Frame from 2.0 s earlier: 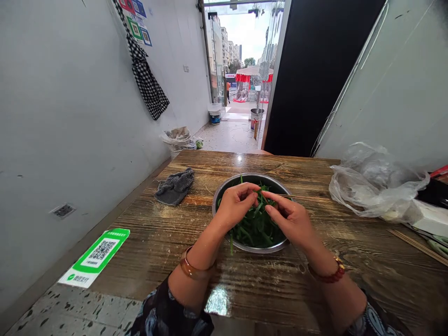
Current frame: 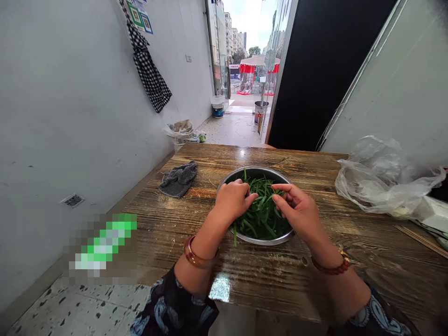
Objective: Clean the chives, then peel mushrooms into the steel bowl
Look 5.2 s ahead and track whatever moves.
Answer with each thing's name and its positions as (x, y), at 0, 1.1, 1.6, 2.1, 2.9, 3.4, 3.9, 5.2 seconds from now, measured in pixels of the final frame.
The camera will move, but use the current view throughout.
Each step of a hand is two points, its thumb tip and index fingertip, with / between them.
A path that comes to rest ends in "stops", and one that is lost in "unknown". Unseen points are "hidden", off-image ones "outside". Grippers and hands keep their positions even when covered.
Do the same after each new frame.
left hand: (257, 196)/(249, 199) (259, 190)/(261, 188) (259, 190)/(261, 189) (259, 189)/(261, 191) (258, 189)/(262, 189) (259, 188)/(263, 190) (269, 196)/(274, 199) (250, 189)/(254, 190)
right hand: (273, 196)/(272, 189) (269, 203)/(263, 192) (269, 203)/(263, 192) (271, 200)/(268, 182) (270, 202)/(269, 179) (271, 202)/(270, 178) (273, 198)/(270, 183) (279, 191)/(280, 189)

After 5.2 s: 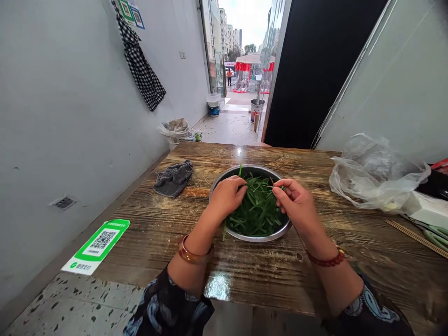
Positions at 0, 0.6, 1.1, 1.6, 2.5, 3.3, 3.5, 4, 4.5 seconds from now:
left hand: (245, 188)/(249, 188) (241, 178)/(242, 169) (244, 192)/(247, 193) (244, 183)/(247, 180) (247, 182)/(249, 176) (243, 176)/(244, 171) (244, 178)/(247, 173) (240, 176)/(243, 172) (254, 182)/(255, 175)
right hand: (273, 189)/(274, 187) (271, 190)/(271, 190) (270, 191)/(271, 190) (269, 192)/(269, 190) (268, 194)/(266, 178) (268, 193)/(264, 188) (268, 194)/(266, 179) (268, 194)/(265, 180) (262, 201)/(257, 191)

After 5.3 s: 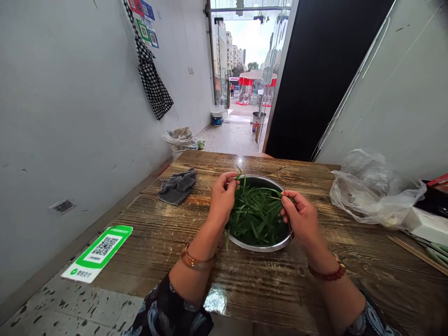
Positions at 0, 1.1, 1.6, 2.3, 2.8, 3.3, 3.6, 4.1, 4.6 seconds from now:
pair of bamboo skewers threaded with chives: (285, 210) (282, 212) (280, 219) (299, 228) (295, 228) (302, 224) (283, 235) (275, 208) (275, 205)
small bunch of chives: hidden hidden hidden (289, 196) (290, 196) (291, 194) (268, 199) (252, 194) (225, 200)
left hand: (236, 181)/(239, 176) (260, 193)/(262, 200) (264, 199)/(269, 203) (248, 186)/(252, 184) (247, 184)/(250, 181) (256, 189)/(260, 182) (268, 205)/(272, 188) (255, 188)/(258, 196) unknown
right hand: (281, 197)/(279, 196) (277, 199)/(275, 196) (270, 206)/(267, 204) (301, 190)/(297, 188) (289, 194)/(289, 189) (293, 195)/(290, 188) (265, 210)/(261, 191) (267, 197)/(265, 198) (297, 214)/(291, 211)

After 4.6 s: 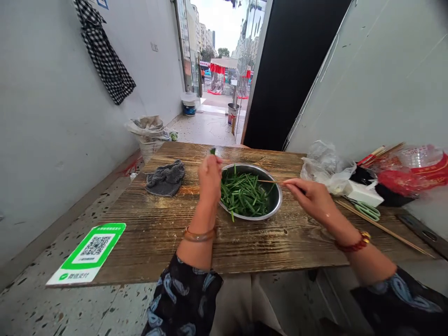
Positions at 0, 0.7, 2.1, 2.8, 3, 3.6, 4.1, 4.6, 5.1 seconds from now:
pair of bamboo skewers threaded with chives: (272, 182) (284, 182) (284, 182) (284, 182) (284, 182) (284, 182) (284, 182) (284, 182) (281, 185)
small bunch of chives: (229, 183) (193, 194) (242, 178) (248, 179) (242, 178) (238, 179) (246, 177) (239, 174) (226, 164)
right hand: (287, 188)/(281, 187) (275, 217)/(268, 207) (267, 181)/(267, 184) (267, 165)/(262, 168) (268, 166)/(261, 166) (272, 165)/(265, 167) (268, 175)/(266, 178) (266, 165)/(261, 166) (257, 187)/(250, 171)

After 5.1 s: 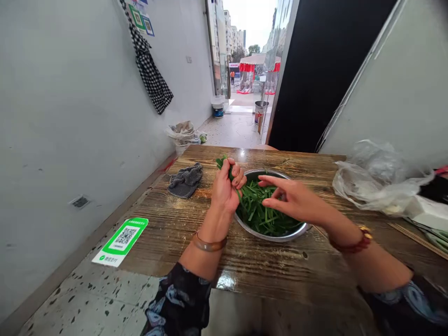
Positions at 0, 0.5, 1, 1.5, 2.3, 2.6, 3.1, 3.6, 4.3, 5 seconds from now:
steel bowl: (269, 204) (269, 204) (269, 204) (269, 204) (269, 204) (269, 204) (269, 204) (269, 204) (272, 196) (305, 166)
pile of loose chives: (265, 210) (265, 210) (265, 210) (265, 210) (265, 210) (265, 210) (265, 210) (265, 210) (266, 199) (263, 223)
pair of bamboo skewers threaded with chives: (293, 200) (288, 202) (295, 214) (293, 214) (297, 178) (296, 175) (331, 173) (362, 215) (347, 215) (347, 215)
small bunch of chives: (228, 173) (231, 169) (200, 214) (227, 228) (224, 233) (223, 234) (226, 229) (220, 225) (226, 214) (217, 202)
left hand: (230, 155)/(235, 163) (221, 141)/(226, 149) (216, 193)/(207, 200) (243, 220)/(230, 223) (237, 227)/(227, 231) (238, 225)/(227, 231) (239, 222)/(226, 228) (234, 217)/(222, 222) (237, 210)/(231, 211) (220, 184)/(223, 189)
right hand: (262, 200)/(257, 180) (275, 197)/(273, 204) (303, 221)/(300, 206) (312, 247)/(302, 223) (330, 237)/(325, 212) (332, 235)/(328, 210) (365, 236)/(359, 219) (383, 256)/(380, 246) (296, 217)/(297, 217) unknown

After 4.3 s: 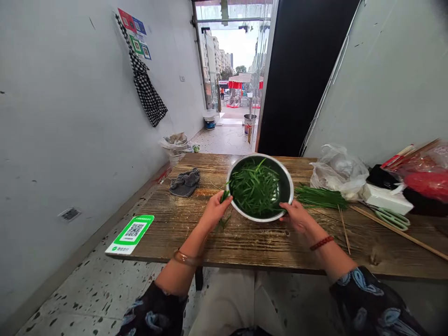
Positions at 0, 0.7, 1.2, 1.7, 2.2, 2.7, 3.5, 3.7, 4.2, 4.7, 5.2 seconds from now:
steel bowl: (260, 188) (282, 162) (297, 146) (255, 158) (244, 166) (245, 173) (247, 172) (246, 173) (248, 173) (246, 175) (238, 170)
pile of loose chives: (255, 189) (253, 205) stops
small bunch of chives: (225, 200) (216, 195) (215, 196) (214, 197) (213, 194) hidden hidden hidden hidden hidden hidden
left hand: (233, 195)/(229, 199) (218, 180)/(221, 185) (217, 179)/(220, 185) (216, 181)/(219, 187) (219, 181)/(220, 183) (227, 191)/(227, 188) (226, 192)/(227, 192) (226, 192)/(227, 191) (227, 187)/(230, 187) (225, 185)/(226, 184) (219, 184)/(221, 185)

